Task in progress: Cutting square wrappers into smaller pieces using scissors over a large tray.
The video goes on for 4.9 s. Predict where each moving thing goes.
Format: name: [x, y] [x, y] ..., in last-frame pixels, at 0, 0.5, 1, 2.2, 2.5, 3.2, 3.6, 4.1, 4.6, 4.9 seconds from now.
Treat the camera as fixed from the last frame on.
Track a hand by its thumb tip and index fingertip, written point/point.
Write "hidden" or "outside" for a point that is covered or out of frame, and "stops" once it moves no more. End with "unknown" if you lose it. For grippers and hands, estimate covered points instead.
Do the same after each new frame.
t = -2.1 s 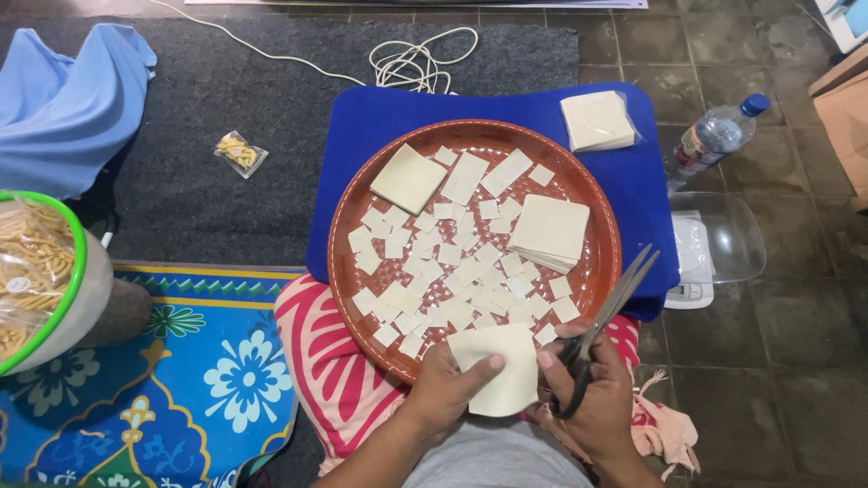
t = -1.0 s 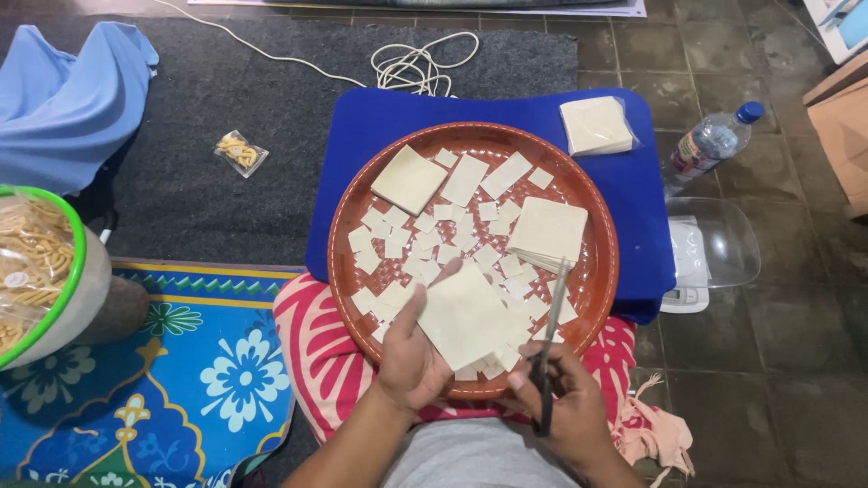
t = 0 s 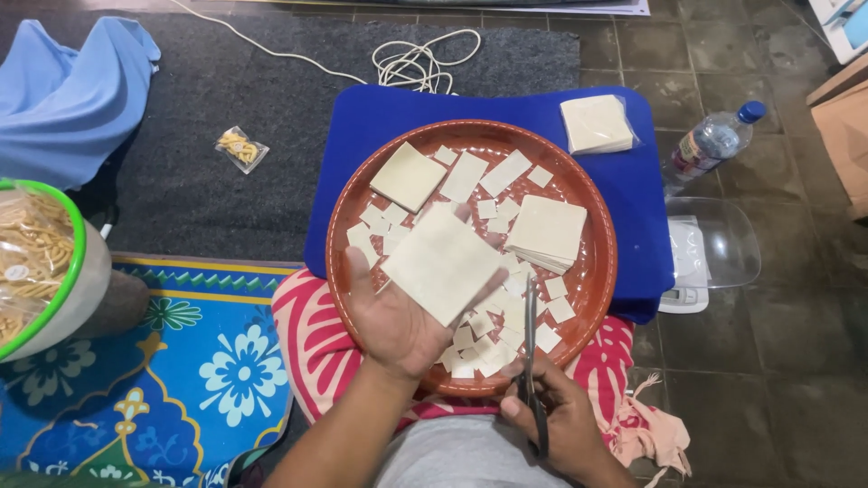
black-handled metal scissors: [530, 366] [497, 402] [493, 404] [612, 326] [596, 327] [589, 327] [587, 326] [584, 332] [510, 391] [507, 392]
pale square dough wrapper: [442, 264] [439, 263] [430, 271] [479, 339] [482, 341] [481, 345] [481, 343] [474, 314] [482, 297] [488, 302]
left hand: [348, 252]/[438, 202] [376, 239]/[453, 204] [429, 261]/[464, 251] [493, 372]/[517, 335] [501, 368]/[524, 343] [501, 370]/[522, 345] [502, 369]/[523, 344] [494, 336]/[507, 311] [418, 267]/[493, 247] [405, 266]/[500, 264]
right hand: [503, 403]/[503, 374] [484, 449]/[480, 410] [484, 458]/[478, 412] [540, 375]/[562, 328] [530, 387]/[549, 335] [526, 391]/[544, 335] [527, 388]/[543, 336] [522, 383]/[543, 335] [506, 452]/[498, 410] [503, 451]/[492, 412]

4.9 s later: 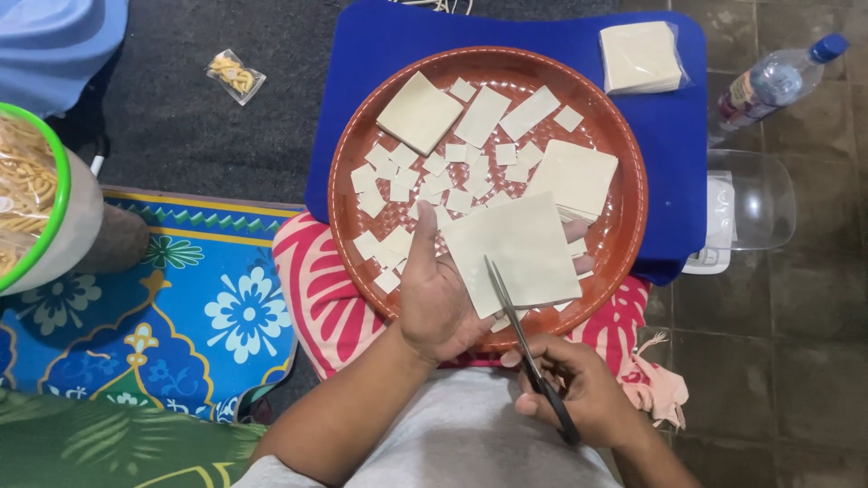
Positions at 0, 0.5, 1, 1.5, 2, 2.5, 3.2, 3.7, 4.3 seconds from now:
black-handled metal scissors: [523, 347] [527, 343] [517, 364] stops
pale square dough wrapper: [514, 255] [513, 257] [481, 221] [476, 215] [490, 228] [498, 235] [501, 244] [504, 250] [509, 248]
left hand: [419, 209]/[532, 212] [434, 207]/[540, 198] [403, 176]/[501, 164] [401, 175]/[493, 157] [423, 187]/[507, 163] [424, 186]/[522, 169] [424, 198]/[520, 177] [429, 201]/[522, 182] [427, 198]/[530, 182]

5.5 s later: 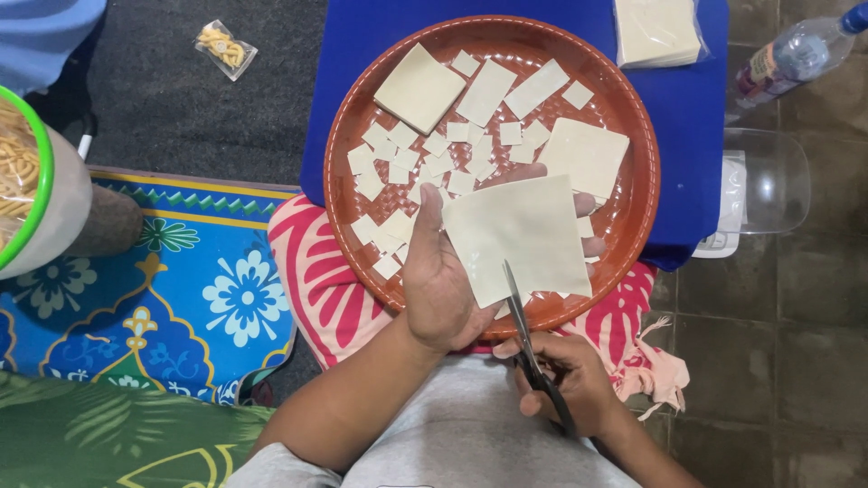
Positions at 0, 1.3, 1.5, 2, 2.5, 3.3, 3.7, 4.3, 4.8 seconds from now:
black-handled metal scissors: [526, 347] [528, 345] [530, 345] [529, 343] [528, 342] [537, 347] [535, 344] [537, 343] [543, 340]
pale square dough wrapper: [518, 240] [527, 250] [530, 254] [529, 253] [532, 259] [549, 273] [548, 275] [545, 265] [555, 269]
left hand: [427, 190]/[541, 168] [438, 198]/[552, 175] [440, 201]/[554, 178] [435, 214]/[547, 178] [488, 259]/[549, 181] [501, 251]/[569, 196] [492, 248]/[568, 199] [501, 249]/[561, 197] [514, 257]/[571, 195]

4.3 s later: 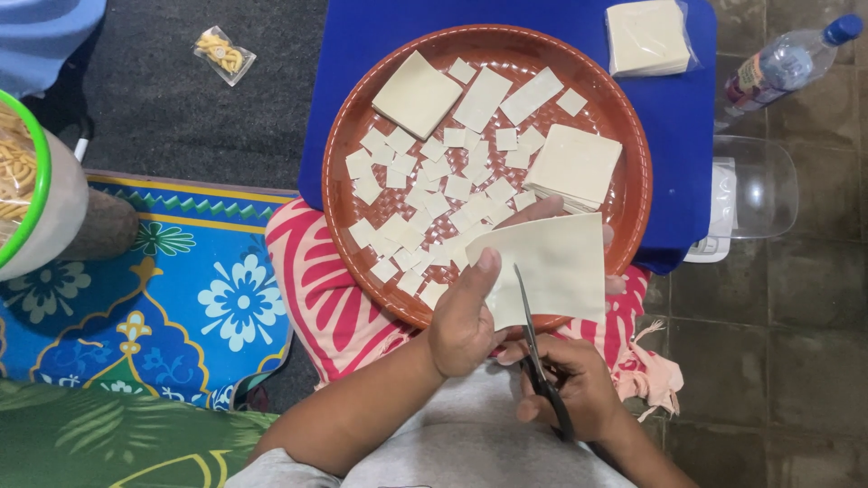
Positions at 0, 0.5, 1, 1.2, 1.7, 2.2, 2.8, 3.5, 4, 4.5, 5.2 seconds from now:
black-handled metal scissors: [533, 347] [539, 344] [544, 345] [540, 345] [536, 345] [543, 345] [524, 324] [514, 333] [538, 345] [532, 347] [529, 343]
pale square dough wrapper: [541, 270] [551, 274] [561, 288] [556, 284] [551, 286] [558, 291] [528, 272] [474, 236] [462, 235] [464, 234] [483, 245]
left hand: [497, 254]/[556, 203] [511, 261]/[566, 201] [518, 272]/[578, 220] [503, 262]/[565, 210] [495, 259]/[559, 210] [516, 269]/[573, 218] [460, 243]/[538, 217] [404, 205]/[481, 176] [395, 207]/[470, 166] [406, 211]/[466, 165] [434, 220]/[487, 172]
right hand: [520, 414]/[503, 364] [525, 410]/[507, 359] [520, 400]/[512, 360] [515, 410]/[507, 356] [511, 409]/[511, 360] [517, 410]/[529, 382] [501, 375]/[501, 354] [504, 393]/[502, 357] [520, 400]/[510, 356] [515, 402]/[509, 358] [512, 397]/[506, 356]

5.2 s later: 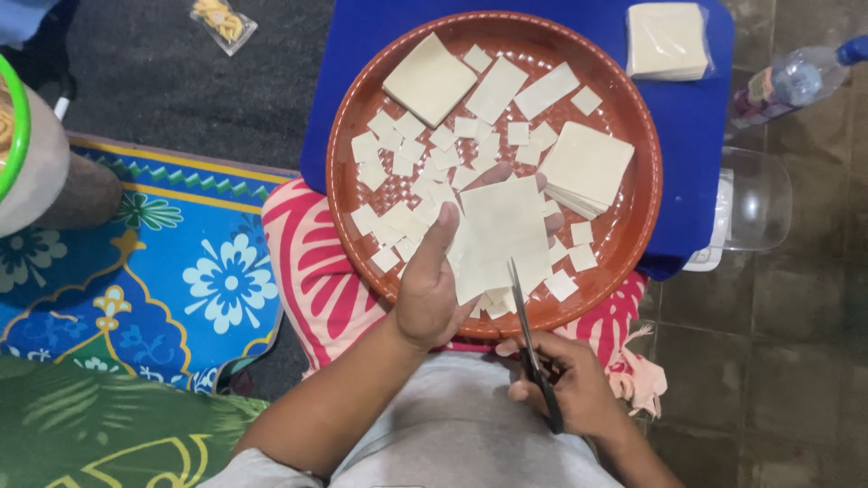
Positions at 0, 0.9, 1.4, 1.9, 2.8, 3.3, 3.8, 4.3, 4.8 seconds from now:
black-handled metal scissors: [528, 342] [532, 342] [529, 337] [538, 334] [543, 338] [547, 337] [554, 339] [555, 338] [546, 332]
pale square dough wrapper: [498, 239] [512, 242] [510, 239] [513, 235] [517, 238] [525, 235] [534, 244] [535, 252] [525, 251]
left hand: [451, 209]/[506, 165] [477, 208]/[529, 171] [484, 213]/[534, 206] [492, 225]/[523, 217] [497, 223]/[524, 212] [502, 223]/[535, 211] [516, 233]/[549, 221] [522, 244]/[548, 235] [515, 243]/[539, 232]
right hand: [508, 395]/[503, 354] [511, 394]/[501, 353] [509, 391]/[502, 351] [518, 390]/[511, 346] [520, 394]/[518, 350] [522, 394]/[522, 349] [529, 396]/[528, 346] [527, 390]/[527, 343] [523, 385]/[521, 341]

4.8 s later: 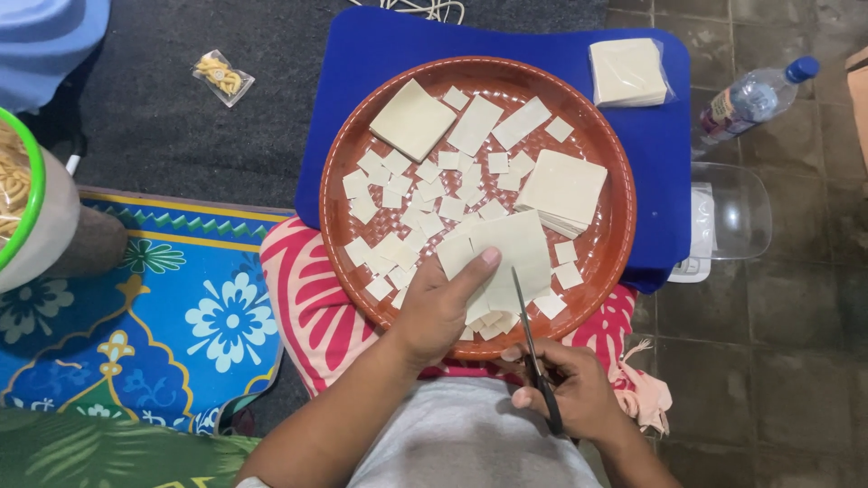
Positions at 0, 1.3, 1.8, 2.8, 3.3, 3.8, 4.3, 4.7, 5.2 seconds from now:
black-handled metal scissors: [530, 346] [533, 343] [540, 344] [545, 342] [546, 344] [536, 340] [526, 354] [586, 364] [589, 367]
pale square dough wrapper: [498, 267] [505, 277] [516, 281] [525, 291] [527, 295] [512, 285] [477, 263] [479, 291] [482, 307]
left hand: [487, 260]/[509, 249] [494, 269]/[520, 265] [503, 276]/[528, 273] [511, 286]/[534, 294] [514, 291]/[533, 303] [495, 271]/[512, 273] [462, 249]/[480, 238] [483, 290]/[482, 268] [487, 310]/[490, 286]
right hand: [512, 400]/[508, 357] [514, 398]/[506, 353] [521, 397]/[512, 349] [523, 397]/[526, 371] [523, 398]/[535, 379] [517, 383]/[504, 352] [525, 418]/[511, 374] [594, 417]/[579, 374] [602, 423]/[593, 382]

